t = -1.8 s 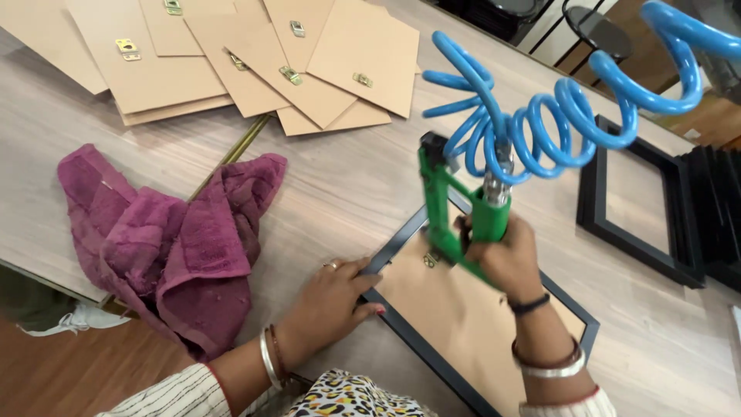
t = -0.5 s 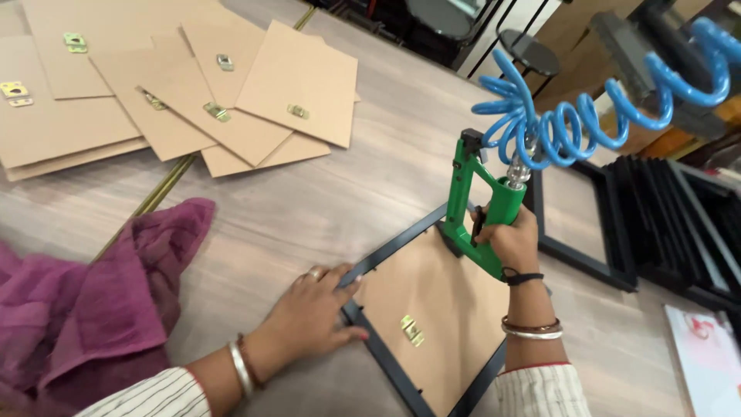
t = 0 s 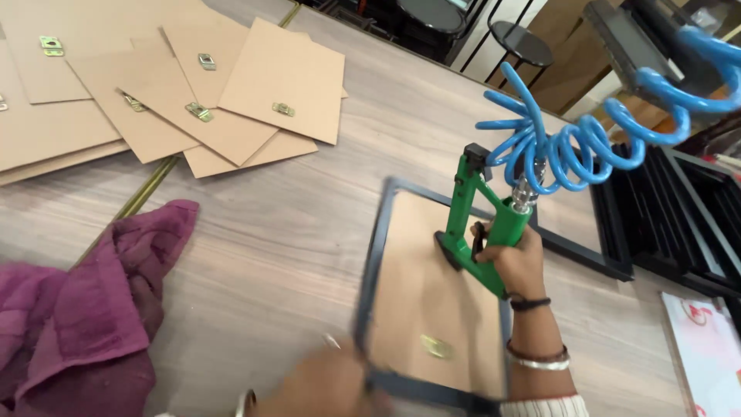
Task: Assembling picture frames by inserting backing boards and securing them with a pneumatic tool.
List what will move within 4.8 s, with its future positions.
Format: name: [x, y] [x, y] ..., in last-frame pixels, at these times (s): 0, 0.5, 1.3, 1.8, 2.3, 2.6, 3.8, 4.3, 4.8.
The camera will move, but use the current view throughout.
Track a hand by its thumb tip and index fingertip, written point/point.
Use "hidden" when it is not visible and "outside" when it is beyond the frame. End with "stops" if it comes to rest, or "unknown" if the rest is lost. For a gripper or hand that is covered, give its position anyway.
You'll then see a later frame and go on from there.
green pneumatic stapler with blue coiled hose: [483, 226] [421, 212] [436, 230] [364, 237] [427, 156] [523, 263] hidden [465, 301] [394, 279]
black picture frame with backing board: [440, 295] [453, 319] [401, 271] [400, 287] [394, 283] [392, 252] [426, 121] stops
black picture frame: [573, 208] [573, 208] [573, 208] [573, 208] [573, 208] [573, 208] [543, 173] [523, 207] [497, 252]
acrylic sheet with printed white film: [706, 357] [706, 357] [706, 357] [706, 357] [706, 357] [706, 357] [706, 357] [706, 357] outside
left hand: [376, 376]/[359, 323] [380, 324]/[383, 272] [406, 407]/[404, 371] [390, 416]/[388, 346] [373, 390]/[377, 351] [364, 338]/[366, 313] [438, 187]/[447, 179] unknown
right hand: [481, 255]/[488, 228] [426, 241]/[429, 220] [439, 266]/[445, 235] [390, 268]/[383, 240] [436, 182]/[435, 162] [521, 289]/[526, 265] unknown

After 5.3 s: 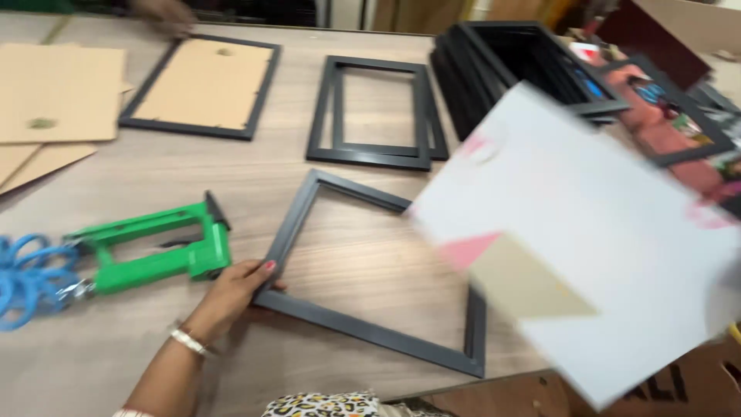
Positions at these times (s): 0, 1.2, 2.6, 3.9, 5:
black picture frame: [376, 272] [379, 257] [379, 257] [394, 270] [394, 266]
acrylic sheet with printed white film: [579, 237] [317, 234] [317, 234] hidden hidden
left hand: [266, 265]/[273, 277] [91, 155]/[83, 156] [299, 293]/[293, 298] [301, 295]/[273, 254] [302, 295]/[288, 255]
right hand: [678, 264]/[668, 256] [480, 247]/[501, 235] [498, 286]/[500, 268] [456, 279]/[471, 263] [407, 289]/[440, 260]

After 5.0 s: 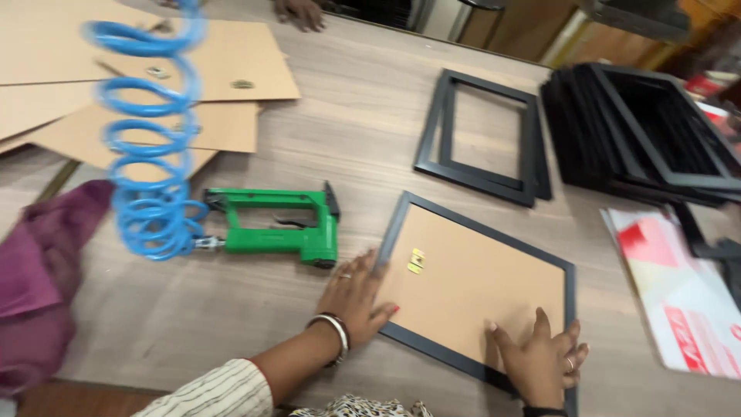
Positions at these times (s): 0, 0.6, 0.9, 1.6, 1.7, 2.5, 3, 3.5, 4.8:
green pneumatic stapler with blue coiled hose: [276, 225] [291, 220] [376, 248] [375, 188] [382, 191] [398, 203] [454, 188] [358, 194] [295, 171]
black picture frame: [477, 295] [445, 295] [418, 304] [417, 305] [409, 301] [406, 292] [393, 285] [404, 278] [347, 229]
brown backing board with metal hanger: [477, 295] [444, 289] [420, 303] [418, 304] [410, 301] [407, 292] [394, 286] [405, 278] [348, 230]
left hand: [392, 304]/[383, 260] [348, 347]/[349, 331] [335, 335]/[300, 290] [331, 343]/[317, 304] [332, 341]/[316, 305] [343, 366]/[344, 319] [358, 373]/[352, 339] [337, 294]/[340, 260] [333, 335]/[333, 281]
right hand: [489, 323]/[529, 302] [292, 239]/[291, 219] [407, 269]/[394, 248] [401, 201]/[393, 190] [409, 209]/[400, 196] [421, 238]/[418, 218] [474, 211]/[473, 194] [384, 227]/[380, 207] [332, 206]/[330, 192]

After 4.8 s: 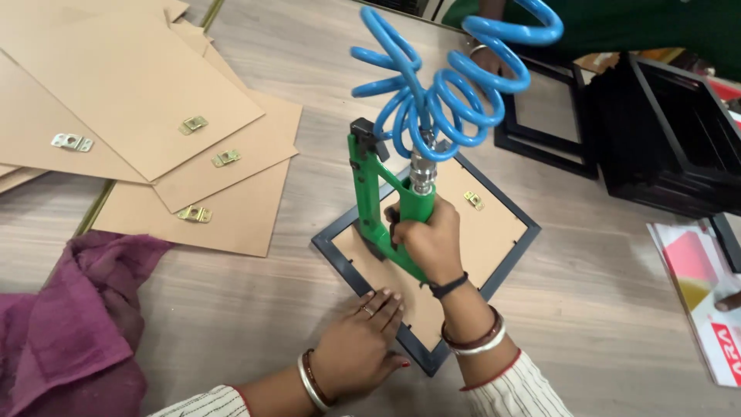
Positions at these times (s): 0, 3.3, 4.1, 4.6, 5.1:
green pneumatic stapler with blue coiled hose: [391, 203] [249, 272] stops
black picture frame: [426, 257] [440, 96] stops
black picture frame: [544, 114] [688, 188] [444, 341] [480, 353] [493, 350]
acrylic sheet with printed white film: hidden outside [680, 296] [680, 295] [581, 317]
brown backing board with metal hanger: [426, 257] [440, 98] stops
right hand: [404, 229]/[400, 213] [723, 223]/[697, 220] [656, 360]/[665, 339] [647, 355]/[668, 330] unknown

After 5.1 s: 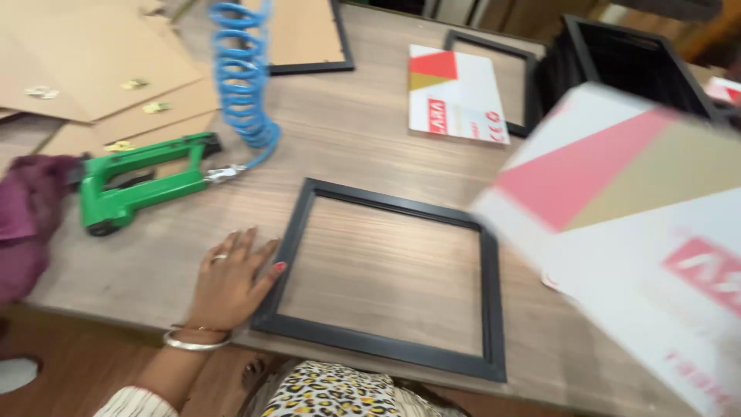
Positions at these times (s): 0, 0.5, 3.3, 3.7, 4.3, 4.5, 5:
black picture frame: [388, 276] [397, 288] [354, 196] [354, 196] [397, 255] [390, 250] [330, 230]
acrylic sheet with printed white film: [501, 259] [407, 279] [356, 201] [356, 201] hidden hidden hidden
brown backing board with metal hanger: [110, 58] [110, 58] [79, 68] [258, 225] [410, 250] [348, 241] [232, 238]
left hand: [278, 271]/[272, 241] [270, 272]/[274, 248] [73, 114]/[76, 124] unknown

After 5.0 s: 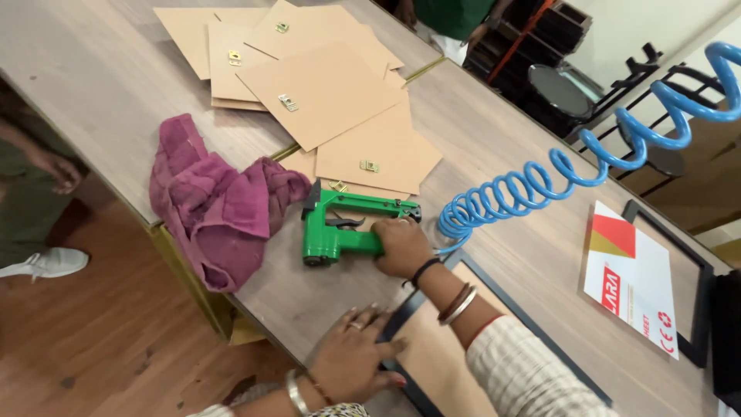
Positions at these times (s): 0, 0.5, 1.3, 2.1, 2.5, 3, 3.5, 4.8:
green pneumatic stapler with blue coiled hose: [353, 225] [404, 301] [460, 336] [493, 272] [495, 280] [559, 283] [558, 275] [469, 202]
black picture frame: [492, 353] [460, 342] [459, 369] [463, 351] [509, 352] [500, 352] [494, 339] [471, 305]
brown backing board with metal hanger: [486, 353] [486, 353] [459, 373] [463, 352] [509, 353] [500, 353] [494, 340] [471, 305]
left hand: [400, 382]/[402, 342] [439, 238]/[436, 253] [371, 379]/[366, 301] [363, 332]/[405, 311] [423, 395]/[427, 354] [418, 391]/[419, 353] [410, 378]/[411, 343] [397, 295]/[410, 259]
right hand: [387, 251]/[378, 229] [443, 287]/[446, 285] [475, 369]/[479, 339] [497, 298]/[498, 276] [492, 290]/[500, 286] [559, 286]/[571, 286] [553, 283]/[563, 283] [459, 210]/[474, 209]

